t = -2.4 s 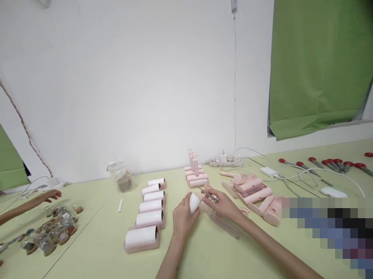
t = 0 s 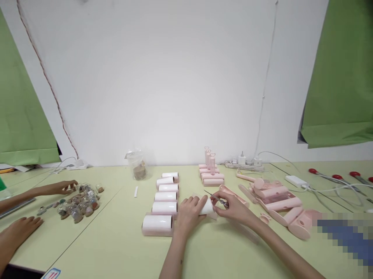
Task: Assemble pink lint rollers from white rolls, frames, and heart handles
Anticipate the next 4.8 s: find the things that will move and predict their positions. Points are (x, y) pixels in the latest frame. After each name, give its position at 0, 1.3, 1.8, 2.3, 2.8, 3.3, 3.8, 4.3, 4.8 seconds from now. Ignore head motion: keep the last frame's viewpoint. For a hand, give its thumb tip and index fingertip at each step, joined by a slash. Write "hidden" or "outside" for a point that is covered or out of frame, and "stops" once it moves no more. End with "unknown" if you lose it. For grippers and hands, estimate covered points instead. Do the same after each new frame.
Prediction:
white lint roll: (205, 206) (182, 193) (201, 197) (203, 198) (211, 203) (213, 209) (193, 188) (187, 180) (187, 180)
metal tweezers: (220, 201) (215, 213) (212, 173) (206, 185) (235, 174) (233, 217) (229, 222) (225, 228) (220, 234)
translucent pink roller cover: (211, 215) (211, 215) (211, 215) (211, 215) (211, 215) (221, 217) (201, 192) (187, 184) (187, 184)
pink roller frame: (213, 176) (213, 176) (213, 176) (213, 176) (213, 176) (213, 176) (213, 176) (213, 176) (203, 170)
translucent pink roller handle: (212, 164) (212, 164) (212, 164) (212, 164) (212, 164) (212, 164) (212, 164) (212, 164) (193, 160)
left hand: (202, 213)/(206, 197) (184, 189)/(179, 184) (204, 200)/(198, 188) (209, 202)/(202, 190) (210, 208)/(205, 192) (207, 217)/(208, 203) (200, 185)/(197, 180) (206, 177)/(204, 172) (206, 180)/(196, 169)
right hand: (216, 207)/(210, 203) (215, 215)/(214, 218) (206, 175)/(207, 176) (198, 189)/(208, 200) (238, 165)/(231, 174) (233, 221)/(228, 212) (236, 218)/(230, 216) (210, 249)/(209, 244) (222, 240)/(215, 231)

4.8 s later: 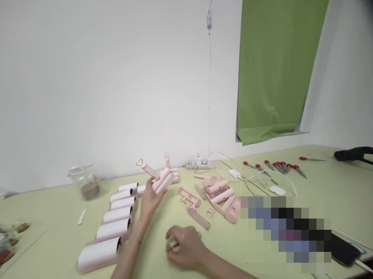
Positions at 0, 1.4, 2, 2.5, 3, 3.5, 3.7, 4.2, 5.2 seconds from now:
metal tweezers: (172, 243) (172, 217) (173, 225) (178, 247) hidden hidden hidden (163, 199) (187, 203)
white lint roll: (166, 184) hidden hidden hidden (174, 228) (170, 225) (167, 228) (159, 227) (156, 219)
pink roller frame: (161, 179) hidden hidden hidden (175, 222) (170, 218) (168, 219) (157, 221) (165, 216)
translucent pink roller handle: (150, 170) hidden hidden hidden (166, 221) (161, 214) (157, 215) (156, 205) (171, 210)
left hand: (164, 189)/(155, 179) (174, 221)/(177, 216) (173, 222)/(174, 224) (173, 230)/(177, 223) (170, 220)/(171, 222) (168, 221)/(166, 220) (161, 219)/(162, 219) (157, 235)/(146, 209) (165, 213)/(167, 212)
right hand: (173, 250)/(168, 242) (171, 213)/(172, 218) (172, 219)/(179, 222) (180, 236)/(183, 233) (179, 185)/(184, 189) unknown

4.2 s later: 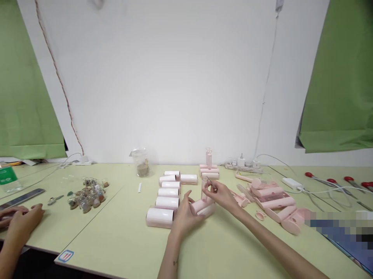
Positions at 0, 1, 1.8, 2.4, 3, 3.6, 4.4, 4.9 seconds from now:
metal tweezers: (210, 186) (234, 195) (242, 192) (247, 176) (233, 185) (218, 196) (216, 199) (215, 201)
white lint roll: (205, 209) (203, 201) (208, 202) (206, 203) (204, 202) (201, 197) (206, 200) (200, 197)
pink roller frame: (202, 204) (212, 200) (216, 202) (213, 202) (210, 202) (205, 188) (212, 190) (210, 212)
translucent pink roller handle: (205, 189) (219, 197) (224, 198) (237, 178) hidden hidden hidden hidden
left hand: (203, 215)/(191, 191) (213, 198)/(212, 198) (215, 199)/(216, 202) (210, 199)/(216, 203) (210, 198)/(206, 195) (205, 201)/(202, 193) (210, 203)/(206, 195) (206, 195)/(200, 193)
right hand: (203, 190)/(205, 190) (221, 190)/(220, 190) (225, 191)/(223, 196) (236, 174)/(240, 179) (233, 187)/(233, 184) (219, 197)/(214, 196) (221, 201)/(213, 188) (217, 202)/(213, 199)

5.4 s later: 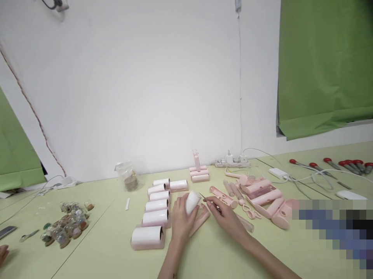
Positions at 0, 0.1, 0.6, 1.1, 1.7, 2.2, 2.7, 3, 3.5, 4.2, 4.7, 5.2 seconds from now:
metal tweezers: (210, 202) (209, 207) (208, 206) (203, 169) (195, 188) (209, 158) hidden hidden hidden hidden (225, 195) (223, 205)
white lint roll: (192, 202) (190, 202) (188, 202) (184, 199) (190, 193) (191, 199) (187, 199) stops
pink roller frame: (200, 221) (200, 221) (200, 221) (200, 221) (200, 221) (200, 221) (206, 226) (216, 187) hidden hidden hidden hidden
white lint roll: hidden hidden hidden hidden hidden hidden hidden hidden hidden (203, 193) (192, 247) (196, 250)
pink roller frame: (199, 174) (199, 174) (199, 174) (199, 174) (199, 174) (199, 174) (199, 174) (199, 174) (199, 174) (200, 186) (193, 239) (197, 242)
translucent pink roller handle: (197, 162) (197, 162) (197, 162) (197, 162) (197, 162) (197, 162) (197, 162) (197, 162) (197, 162) (201, 170) (192, 212) (205, 212)
translucent pink roller cover: hidden hidden hidden hidden hidden hidden hidden hidden hidden (202, 198) (191, 255) (196, 255)
left hand: (195, 205)/(190, 195) (193, 206)/(188, 196) (189, 206)/(185, 196) (186, 203)/(182, 194) (192, 195)/(190, 184) (197, 199)/(196, 189) (204, 229)/(203, 225) (196, 210)/(194, 197) (205, 227)/(209, 224) (187, 204)/(174, 190) (200, 210)/(196, 219) (209, 215)/(204, 223)
right hand: (209, 203)/(205, 202) (207, 206)/(202, 205) (203, 204)/(200, 208) (202, 170)/(200, 172) (191, 190)/(193, 191) (208, 159)/(204, 163) (213, 224)/(209, 223) (222, 188)/(219, 188) (210, 179)/(211, 175) (200, 174)/(199, 170) (221, 197)/(221, 201) (217, 208)/(210, 201)

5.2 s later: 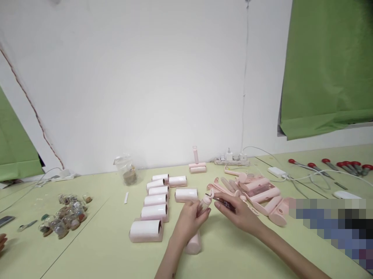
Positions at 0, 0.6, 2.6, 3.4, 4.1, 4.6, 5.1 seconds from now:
metal tweezers: (221, 201) (225, 215) (215, 193) (224, 199) (220, 179) (218, 168) (216, 179)
white lint roll: (194, 243) (195, 243) (206, 219) (198, 218) (195, 226) (197, 227) (197, 222)
pink roller frame: (194, 236) (197, 236) (203, 208) (206, 214) (205, 223) stops
translucent pink roller handle: (203, 207) (214, 221) (206, 195) (215, 205) (221, 204) (224, 171) hidden
translucent pink roller cover: (194, 249) (195, 252) (206, 224) (180, 211) stops
left hand: (208, 210)/(202, 218) (219, 229)/(211, 230) (206, 220)/(190, 196) (205, 211)/(199, 202) (200, 208)/(202, 214) (197, 203)/(207, 217) (199, 205)/(200, 208)
right hand: (216, 204)/(209, 197) (226, 212)/(229, 220) (205, 192)/(206, 193) (209, 194)/(212, 199) (209, 198)/(212, 210) (212, 173)/(217, 178) unknown

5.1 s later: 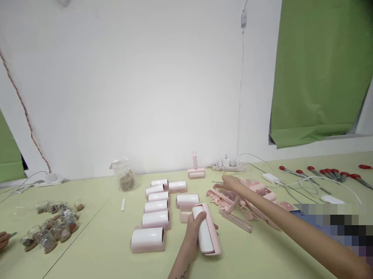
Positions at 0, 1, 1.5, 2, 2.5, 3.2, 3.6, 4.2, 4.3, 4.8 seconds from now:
metal tweezers: (219, 185) (216, 218) (214, 220) hidden hidden hidden (225, 205) (221, 212) (222, 212) (229, 165)
white lint roll: (203, 229) (205, 228) (201, 221) (203, 227) (206, 228) (205, 228) (204, 232) (210, 242) (211, 240) (195, 225)
pink roller frame: (212, 229) (211, 231) (208, 223) (212, 229) (214, 230) (215, 229) (216, 234) (223, 246) (226, 244) (231, 173)
left hand: (205, 211)/(204, 215) (211, 219)/(207, 214) (208, 220)/(203, 215) (209, 214)/(202, 210) (211, 217)/(205, 213) (210, 215)/(204, 207) (209, 217)/(205, 212) (220, 228)/(215, 222) (220, 223)/(213, 220) (194, 205)/(194, 208)

